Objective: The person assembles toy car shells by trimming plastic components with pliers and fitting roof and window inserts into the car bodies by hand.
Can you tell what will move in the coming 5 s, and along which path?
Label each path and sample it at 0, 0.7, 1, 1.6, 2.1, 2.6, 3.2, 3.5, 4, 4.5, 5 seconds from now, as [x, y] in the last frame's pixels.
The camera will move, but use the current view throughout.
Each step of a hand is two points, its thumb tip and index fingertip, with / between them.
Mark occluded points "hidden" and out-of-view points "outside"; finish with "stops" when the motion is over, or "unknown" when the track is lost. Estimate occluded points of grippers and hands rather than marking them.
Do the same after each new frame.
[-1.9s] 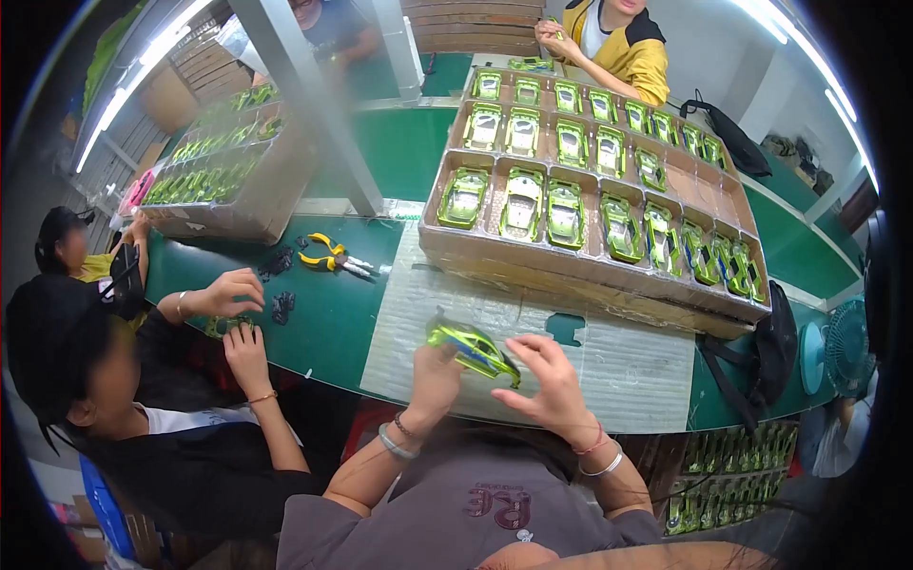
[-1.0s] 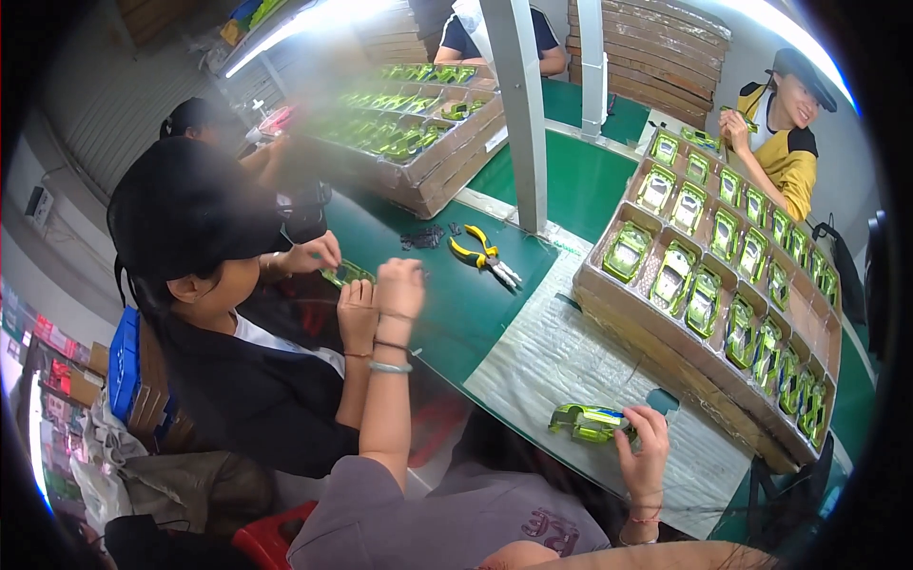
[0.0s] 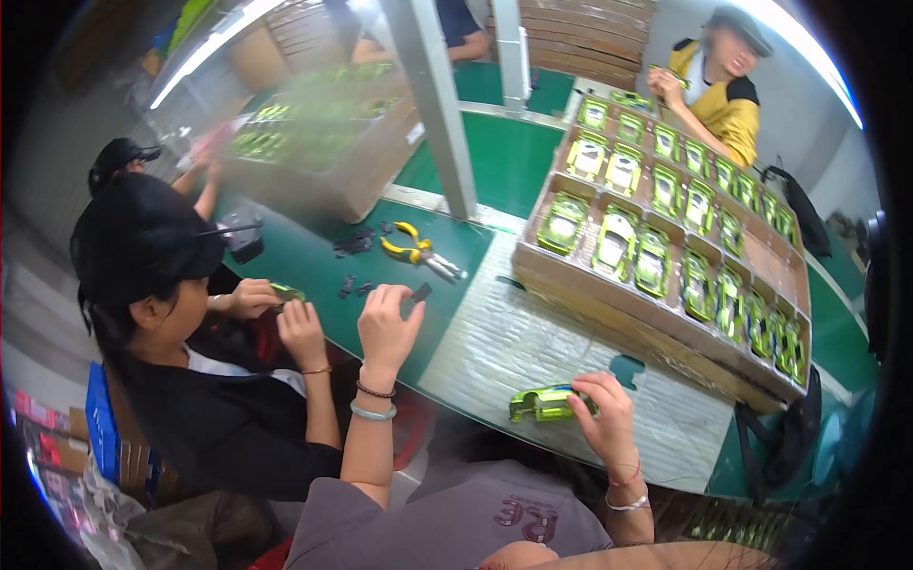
green toy car shell: [551, 405] [553, 406] [551, 392] [551, 389] [551, 394] [551, 394] [551, 394] [551, 394] [551, 394] [573, 377] [579, 389]
small black plastic insert: [421, 292] [572, 377] [571, 373] [568, 375] [506, 343] [421, 331] [413, 329] stops
small black plastic insert: hidden hidden hidden hidden hidden hidden hidden [553, 354] [582, 383] [563, 429] [565, 396]
left hand: [419, 305]/[408, 296] [553, 370]/[560, 361] [517, 376]/[515, 356] [520, 378]/[519, 364] [461, 336]/[457, 326] [382, 221]/[377, 217] [370, 222]/[361, 221] [538, 361]/[543, 347] [543, 365]/[552, 338] [535, 360]/[535, 354] [546, 373]/[544, 368]
right hand: [573, 398]/[578, 386] [577, 378]/[569, 369] [576, 385]/[574, 369] [574, 387]/[574, 370] [521, 348]/[520, 341] [423, 315]/[431, 321] [598, 388]/[602, 367] [572, 375]/[576, 348] [584, 397]/[589, 380] [570, 443]/[574, 431] [568, 410]/[571, 404]

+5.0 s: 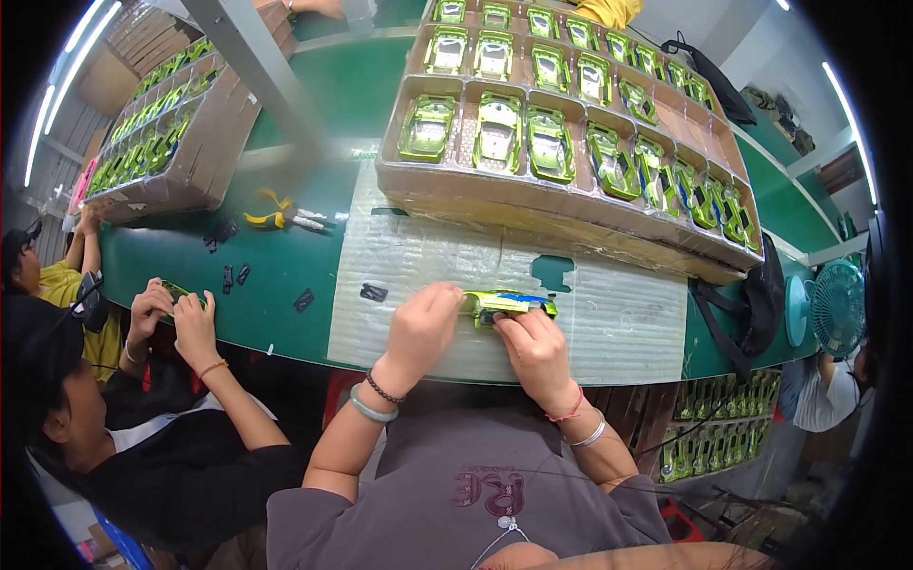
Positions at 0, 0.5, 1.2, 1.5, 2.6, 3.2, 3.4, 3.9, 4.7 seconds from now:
left hand: [461, 300]/[456, 296] [463, 300]/[458, 297] [466, 299]/[461, 296] [467, 299]/[462, 298] [466, 301]/[463, 299] [461, 304]/[459, 303] [463, 305]/[461, 302] [462, 309]/[461, 302] [491, 340]/[500, 320]
right hand: [501, 332]/[502, 325] [511, 332]/[503, 325] [518, 332]/[502, 320] [524, 330]/[506, 321] [521, 333]/[499, 320] [511, 339]/[497, 324] [508, 340]/[497, 324] [505, 344]/[493, 329] [518, 340]/[514, 320]

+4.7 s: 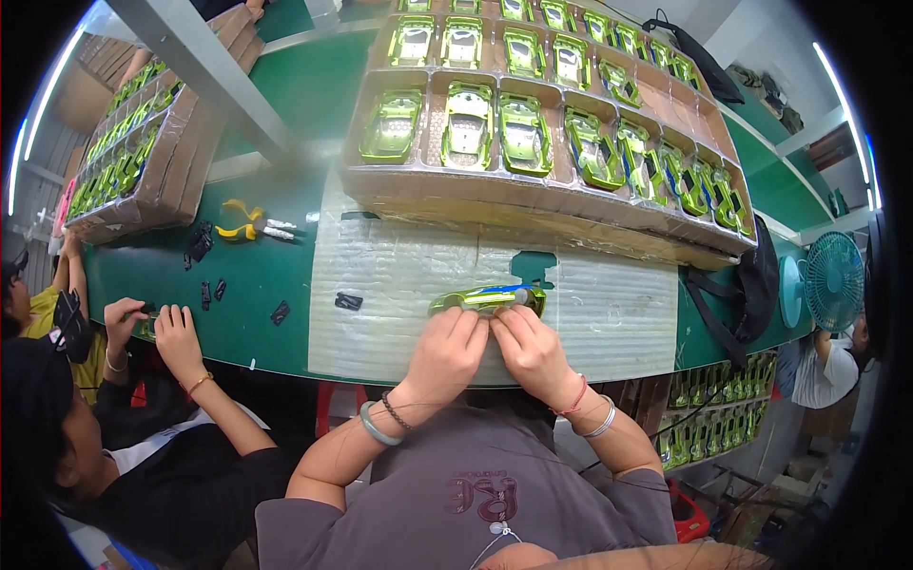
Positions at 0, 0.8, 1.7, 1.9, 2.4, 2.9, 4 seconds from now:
green toy car shell: [489, 301] [499, 300] [487, 301] [490, 303] [488, 309] [488, 314] [480, 317]
left hand: [475, 343]/[482, 322] [483, 324]/[486, 298] [469, 351]/[473, 336] [464, 351]/[463, 330] [485, 356]/[491, 340] [482, 365]/[487, 346] [469, 364]/[468, 358]
right hand: [503, 340]/[497, 321] [494, 349]/[526, 277] [482, 361]/[490, 302] [491, 369]/[497, 321] [502, 360]/[515, 309] [499, 362]/[510, 312] [492, 360]/[492, 356]

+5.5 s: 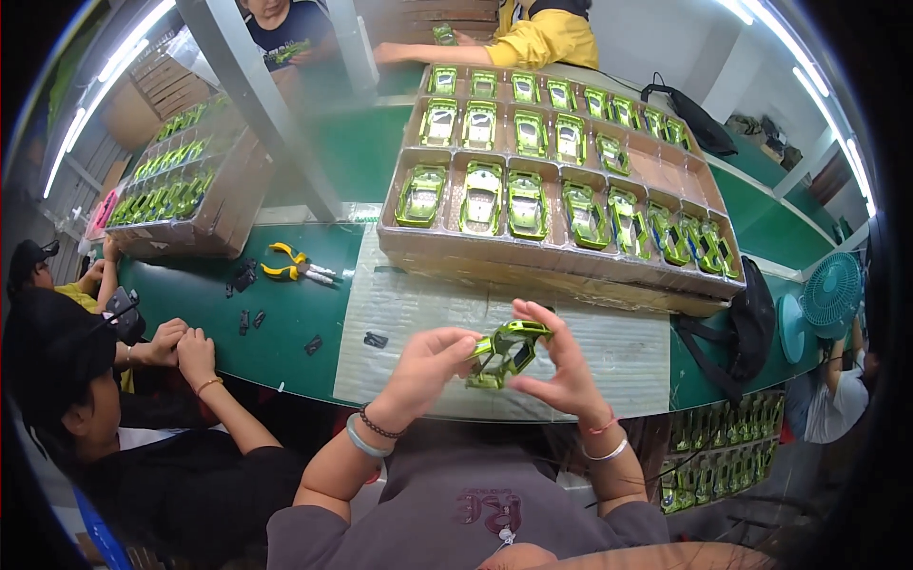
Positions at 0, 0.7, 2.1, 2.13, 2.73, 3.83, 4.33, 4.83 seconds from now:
green toy car shell: [505, 352] [491, 386] [472, 395] [472, 394] [468, 409] [462, 387] [450, 392] [423, 351]
yellow-handled pliers: [300, 266] [300, 266] [300, 266] [300, 266] hidden [311, 263] [301, 257] [567, 301]
thin metal pick tool: hidden [465, 367] [448, 372] [448, 372] [461, 372] [440, 372] stops
left hand: [469, 339]/[483, 340] [473, 370]/[471, 353] [456, 373]/[454, 358] [455, 374]/[454, 360] [461, 378]/[463, 368] [436, 379]/[428, 372] [421, 378]/[410, 371] [389, 337]/[393, 326]
right hand: [507, 382]/[522, 309] [499, 358]/[508, 324] [485, 369]/[491, 336] [485, 370]/[490, 337] [479, 379]/[472, 359] [320, 254]/[314, 252] [328, 268]/[329, 251] [561, 357]/[546, 328]

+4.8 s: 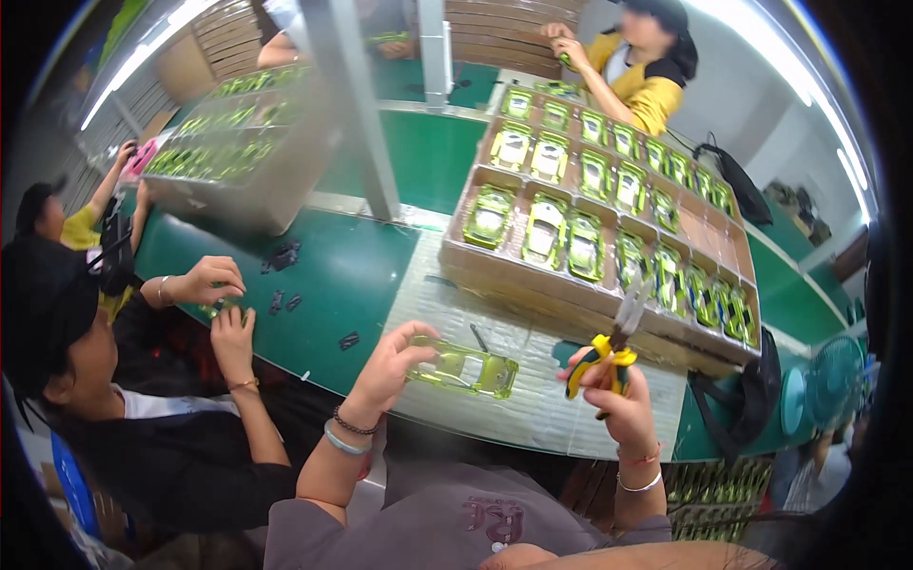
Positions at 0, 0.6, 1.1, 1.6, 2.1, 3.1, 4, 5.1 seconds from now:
green toy car shell: [462, 368] [477, 376] [491, 379] [490, 381] [490, 373] [473, 377] [485, 383] [486, 332]
yellow-handled pliers: [613, 346] [543, 380] [543, 376] [540, 375] [552, 371] [535, 367] [558, 343] [559, 336]
left hand: [431, 348]/[436, 338] [474, 379]/[468, 359] [491, 391]/[487, 367] [488, 392]/[483, 372] [483, 384]/[480, 368] [455, 375]/[454, 361] [455, 373]/[459, 364] [470, 354]/[477, 335]
right hand: [595, 397]/[588, 367] [563, 418]/[555, 393] [559, 403]/[568, 396] [559, 408]/[564, 400] [572, 408]/[577, 399] [556, 399]/[556, 381] [531, 373]/[535, 366] [513, 368]/[533, 345]

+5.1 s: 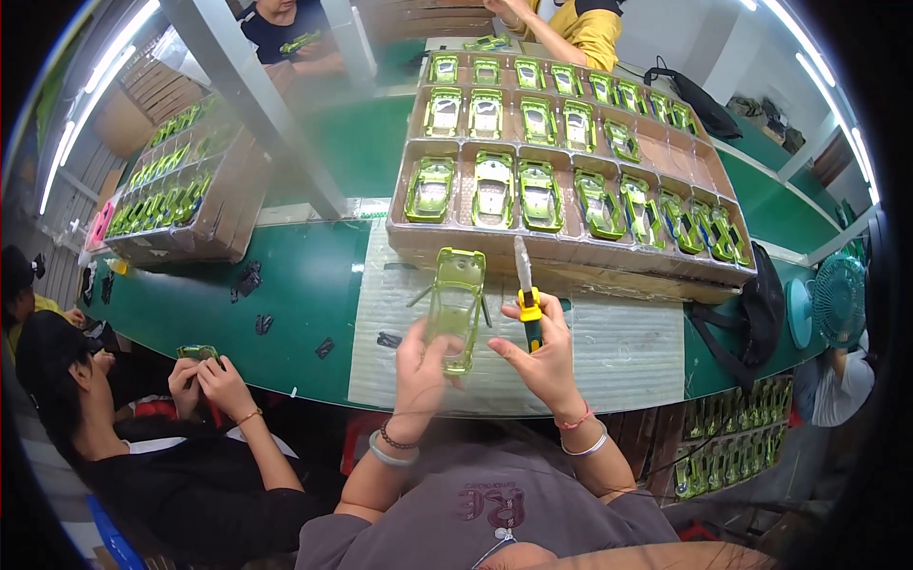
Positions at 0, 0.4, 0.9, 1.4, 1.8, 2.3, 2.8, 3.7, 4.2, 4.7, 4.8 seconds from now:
green toy car shell: [455, 309] [479, 320] [446, 305] [444, 308] [450, 309] [304, 308] [306, 320] [491, 393] [502, 383] [523, 324] [529, 318]
yellow-handled pliers: [528, 298] [534, 299] [543, 325] [522, 329] [517, 329] [434, 303] [335, 264] [343, 264] stops
left hand: [443, 335]/[448, 313] [465, 352]/[473, 329] [446, 343]/[421, 292] [452, 344]/[418, 300] [458, 346]/[427, 298] [304, 335]/[306, 310] [290, 346]/[330, 314] [477, 370]/[475, 355] [487, 367]/[485, 355] [513, 353]/[503, 313] [518, 341]/[513, 305]
right hand: [489, 341]/[505, 311] [511, 331]/[515, 313] [555, 358]/[549, 336] [543, 368]/[541, 339] [535, 363]/[538, 347] [441, 335]/[455, 316] [347, 276]/[351, 258] [504, 347]/[498, 338] [512, 339]/[505, 329] [529, 341]/[556, 292] [528, 352]/[556, 302]

